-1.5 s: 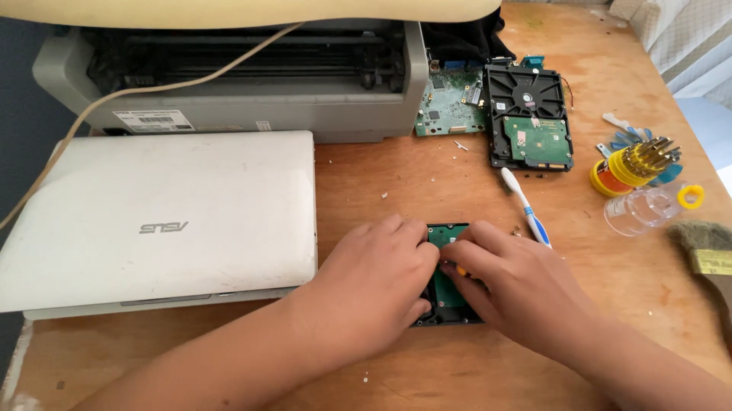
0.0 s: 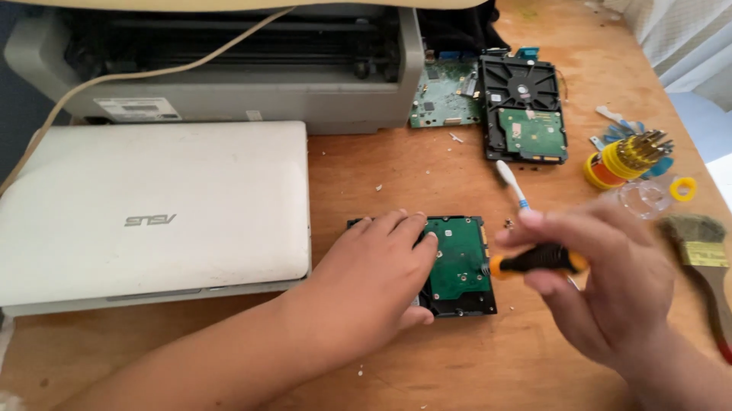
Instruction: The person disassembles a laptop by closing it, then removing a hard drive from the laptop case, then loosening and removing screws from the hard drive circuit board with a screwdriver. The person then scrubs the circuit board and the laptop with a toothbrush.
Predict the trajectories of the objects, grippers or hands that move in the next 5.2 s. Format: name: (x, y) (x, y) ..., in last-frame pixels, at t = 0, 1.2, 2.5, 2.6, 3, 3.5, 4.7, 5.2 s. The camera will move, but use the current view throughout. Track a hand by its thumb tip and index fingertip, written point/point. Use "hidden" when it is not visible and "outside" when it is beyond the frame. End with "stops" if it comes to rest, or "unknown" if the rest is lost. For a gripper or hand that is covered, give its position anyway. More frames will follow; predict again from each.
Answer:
black and orange screwdriver: (533, 261) (473, 285) (469, 289) (469, 293) (473, 295) (467, 289) (563, 245) (448, 308)
left hand: (422, 319)/(426, 240) (420, 320)/(418, 252) (486, 319)/(504, 209) (486, 321)/(512, 210) (485, 327)/(516, 204) (471, 318)/(503, 195) (461, 317)/(461, 164) (417, 306)/(437, 226)
right hand: (525, 256)/(532, 211) (467, 301)/(473, 247) (488, 309)/(500, 276) (489, 318)/(498, 288) (485, 320)/(506, 284) (484, 300)/(500, 274) (556, 274)/(538, 223) (456, 320)/(443, 298)

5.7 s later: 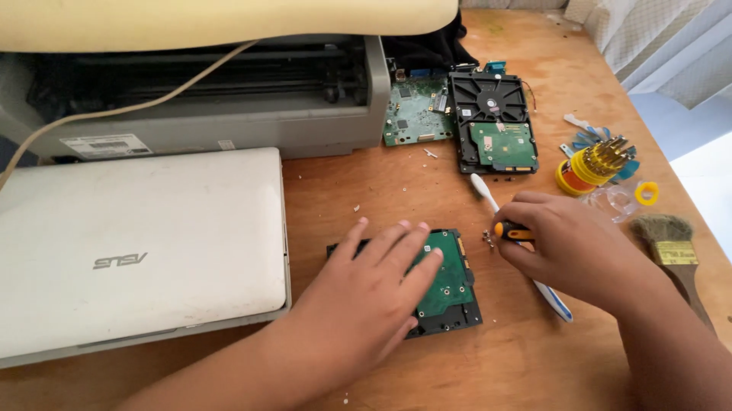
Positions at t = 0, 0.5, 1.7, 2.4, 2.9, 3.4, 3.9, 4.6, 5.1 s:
black and orange screwdriver: (515, 233) (522, 202) hidden hidden hidden hidden (526, 219) stops
green hard drive circuit board: (443, 274) (443, 274) (453, 262) (407, 210) (390, 211) (389, 237) (386, 238) (388, 233) (398, 230)
white and blue toothbrush: (518, 247) (518, 247) (518, 247) (518, 247) (519, 244) (537, 216) (523, 262) (508, 268) (484, 260)
left hand: (408, 326)/(424, 250) (440, 348)/(431, 237) (438, 349)/(422, 212) (390, 219)/(392, 206) (370, 212)/(379, 200) (380, 217)/(389, 208) (380, 218)/(389, 210) (382, 219)/(389, 213) (375, 222)/(396, 217)
right hand: (496, 247)/(496, 227) (514, 211)/(519, 181) (476, 243)/(469, 211) (503, 221)/(509, 198) (500, 231)/(509, 211) (502, 234)/(479, 192) (493, 271)/(464, 244) (484, 271)/(456, 243) (477, 275)/(437, 246)

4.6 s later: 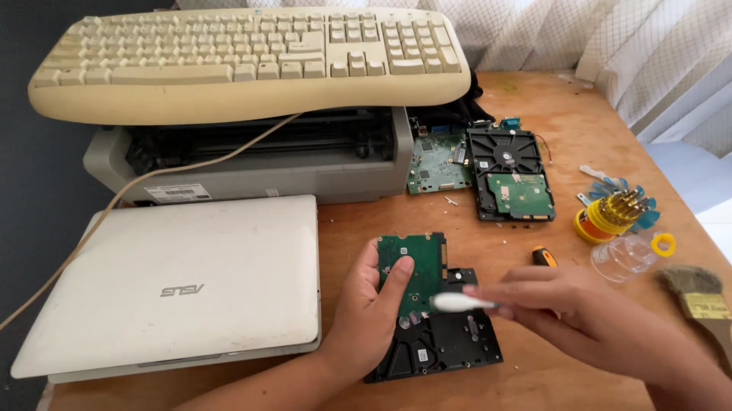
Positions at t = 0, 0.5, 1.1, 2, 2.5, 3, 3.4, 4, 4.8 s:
green hard drive circuit board: (412, 273) (421, 270) (428, 275) (433, 282) (426, 277) (421, 271) (424, 275) stops
white and blue toothbrush: (520, 307) (500, 299) (505, 290) (489, 287) (510, 270) (497, 284) (490, 287) (501, 283) (514, 269)
left hand: (407, 259)/(413, 255) (401, 263)/(420, 258) (405, 265)/(424, 263) (411, 272)/(430, 260) (405, 268)/(423, 260) (396, 261)/(415, 258) (401, 262)/(420, 260) (402, 264)/(422, 261) (406, 264)/(426, 264)
right hand: (503, 311)/(475, 283) (496, 315)/(457, 286) (496, 290)/(489, 274) (486, 295)/(489, 273) (496, 284)/(502, 264) (498, 296)/(488, 278) (483, 304)/(480, 287) (492, 299)/(489, 279) (500, 287)/(503, 270)

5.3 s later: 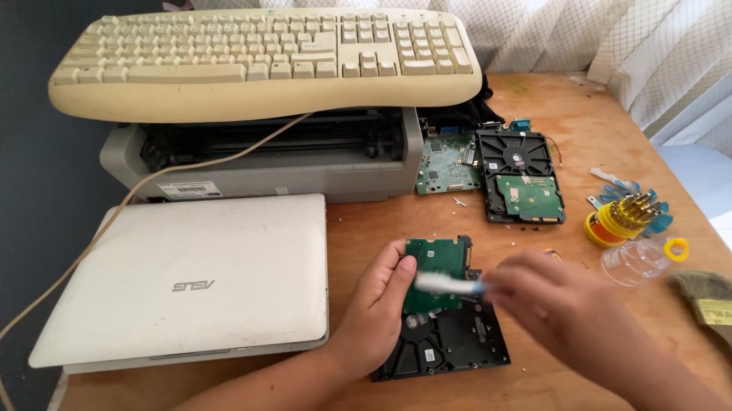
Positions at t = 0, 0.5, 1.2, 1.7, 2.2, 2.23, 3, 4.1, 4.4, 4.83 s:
green hard drive circuit board: (436, 273) (428, 267) (434, 273) (422, 279) (422, 282) (422, 281) (421, 284) (412, 260) stops
white and blue toothbrush: (506, 291) (523, 279) (490, 298) (537, 255) (527, 279) (527, 281) (559, 244) (539, 283) (523, 287) (546, 261)
left hand: (413, 260)/(432, 256) (402, 252)/(423, 252) (410, 260)/(426, 260) (419, 262)/(430, 248) (416, 258)/(428, 244) (417, 258)/(429, 244) (415, 262)/(428, 248) (405, 253)/(416, 243) (421, 270)/(414, 237) (425, 276)/(418, 240)
right hand: (502, 298)/(499, 278) (515, 294)/(509, 277) (484, 305)/(481, 281) (524, 274)/(512, 253) (517, 290)/(508, 270) (514, 293)/(505, 274) (531, 254)/(532, 239) (516, 290)/(493, 232) (511, 304)/(487, 277) (516, 277)/(502, 253)

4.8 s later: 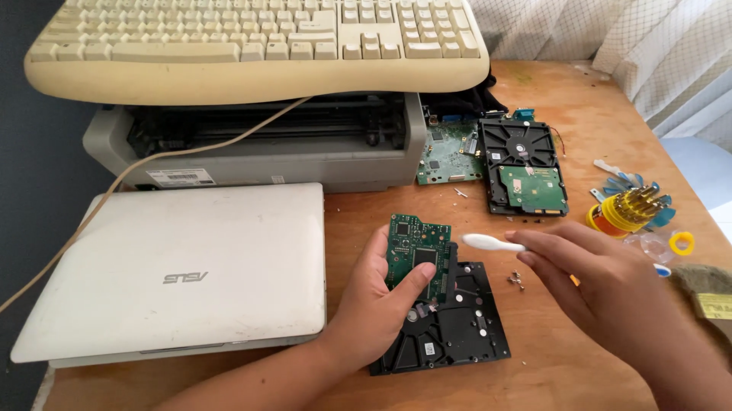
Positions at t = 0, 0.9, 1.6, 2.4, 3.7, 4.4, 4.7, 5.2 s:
white and blue toothbrush: (556, 253) (547, 262) (535, 277) (541, 268) (551, 279) (556, 267) stops
left hand: (430, 267)/(424, 230) (436, 275)/(429, 238) (423, 264)/(420, 237) (426, 270)/(423, 236) (415, 259)/(420, 227) (419, 266)/(427, 234) stops
right hand: (524, 270)/(510, 245) (522, 273)/(506, 246) (513, 287)/(494, 265) (518, 280)/(507, 263) (520, 285)/(504, 258) (525, 278)/(512, 250) (522, 276)/(510, 249) (526, 276)/(512, 242)

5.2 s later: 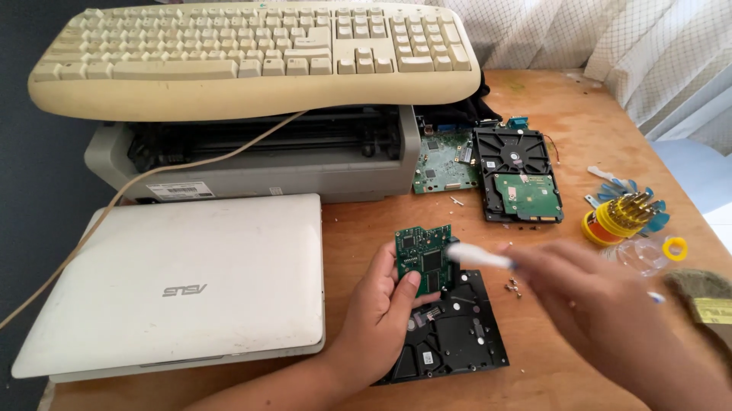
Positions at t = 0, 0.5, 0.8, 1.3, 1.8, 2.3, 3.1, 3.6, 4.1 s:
white and blue toothbrush: (547, 272) (546, 263) (546, 265) (540, 265) (505, 307) (511, 280) (488, 320) (523, 290) (558, 268)
left hand: (417, 274)/(426, 245) (415, 271)/(424, 244) (416, 271)/(426, 247) (415, 273)/(426, 247) (393, 256)/(424, 251) (382, 255)/(423, 250) (391, 260)/(424, 262) (394, 260)/(424, 250) (403, 262)/(419, 244)
right hand: (520, 282)/(505, 249) (522, 276)/(507, 250) (523, 276)/(511, 250) (512, 274)/(509, 250) (490, 309)/(489, 292) (498, 290)/(497, 274) (479, 328)/(475, 309) (517, 305)/(508, 288) (545, 278)/(533, 265)

